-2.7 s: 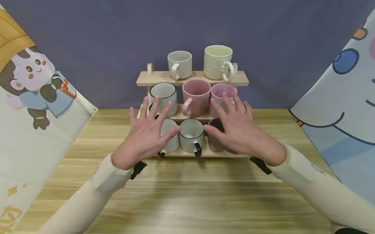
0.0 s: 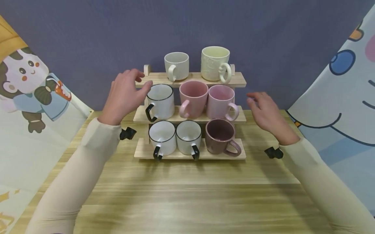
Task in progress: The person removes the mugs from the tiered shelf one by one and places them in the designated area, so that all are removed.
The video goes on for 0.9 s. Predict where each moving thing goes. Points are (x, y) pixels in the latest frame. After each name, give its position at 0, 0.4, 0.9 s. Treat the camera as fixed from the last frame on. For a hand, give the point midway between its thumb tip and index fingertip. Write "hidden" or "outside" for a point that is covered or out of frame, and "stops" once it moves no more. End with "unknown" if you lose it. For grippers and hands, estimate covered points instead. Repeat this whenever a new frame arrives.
left hand: (147, 78) (156, 63) (169, 54)
right hand: (250, 96) (245, 111) (243, 114)

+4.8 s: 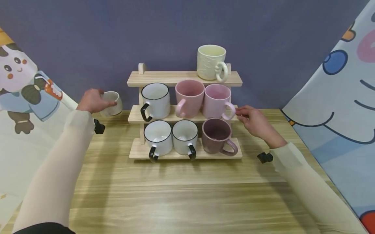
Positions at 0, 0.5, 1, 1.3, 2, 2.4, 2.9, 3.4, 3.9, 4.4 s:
small white mug: (111, 103) (118, 113) stops
left hand: (109, 97) (116, 108) (120, 112) (120, 111) (121, 111) (122, 102) (131, 109) (136, 116) stops

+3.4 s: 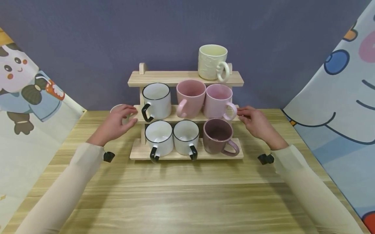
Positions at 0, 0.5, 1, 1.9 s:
right hand: (241, 115) (247, 99) (237, 62) (213, 48)

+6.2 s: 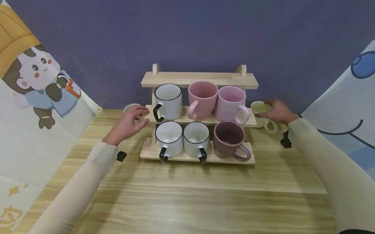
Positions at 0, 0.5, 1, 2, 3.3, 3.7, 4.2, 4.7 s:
tall white mug with black rim and handle: (169, 102) (169, 102) (169, 102) (169, 102) (170, 102) (165, 102) (142, 101) (120, 113)
right hand: (263, 109) (263, 109) (267, 103) (250, 116) stops

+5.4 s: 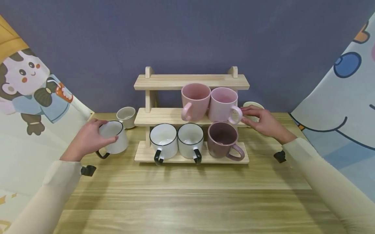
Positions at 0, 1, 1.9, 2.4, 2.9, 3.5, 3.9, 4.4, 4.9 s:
tall white mug with black rim and handle: (114, 137) (122, 138) (120, 133) (121, 130) (122, 129) (122, 129) (124, 129) (124, 133) (124, 133)
left hand: (111, 130) (119, 133) (114, 128) (115, 126) (116, 125) (116, 125) (118, 123) (123, 119) (129, 118)

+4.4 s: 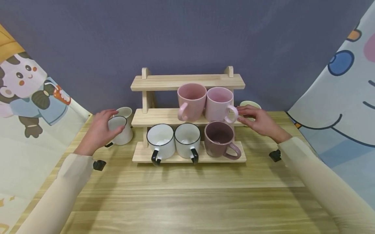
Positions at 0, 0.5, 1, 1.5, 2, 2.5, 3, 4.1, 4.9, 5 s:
left hand: (120, 120) (126, 119) (128, 118) (133, 116) (143, 111) (150, 105) (162, 100) (181, 91) (197, 92) (197, 91)

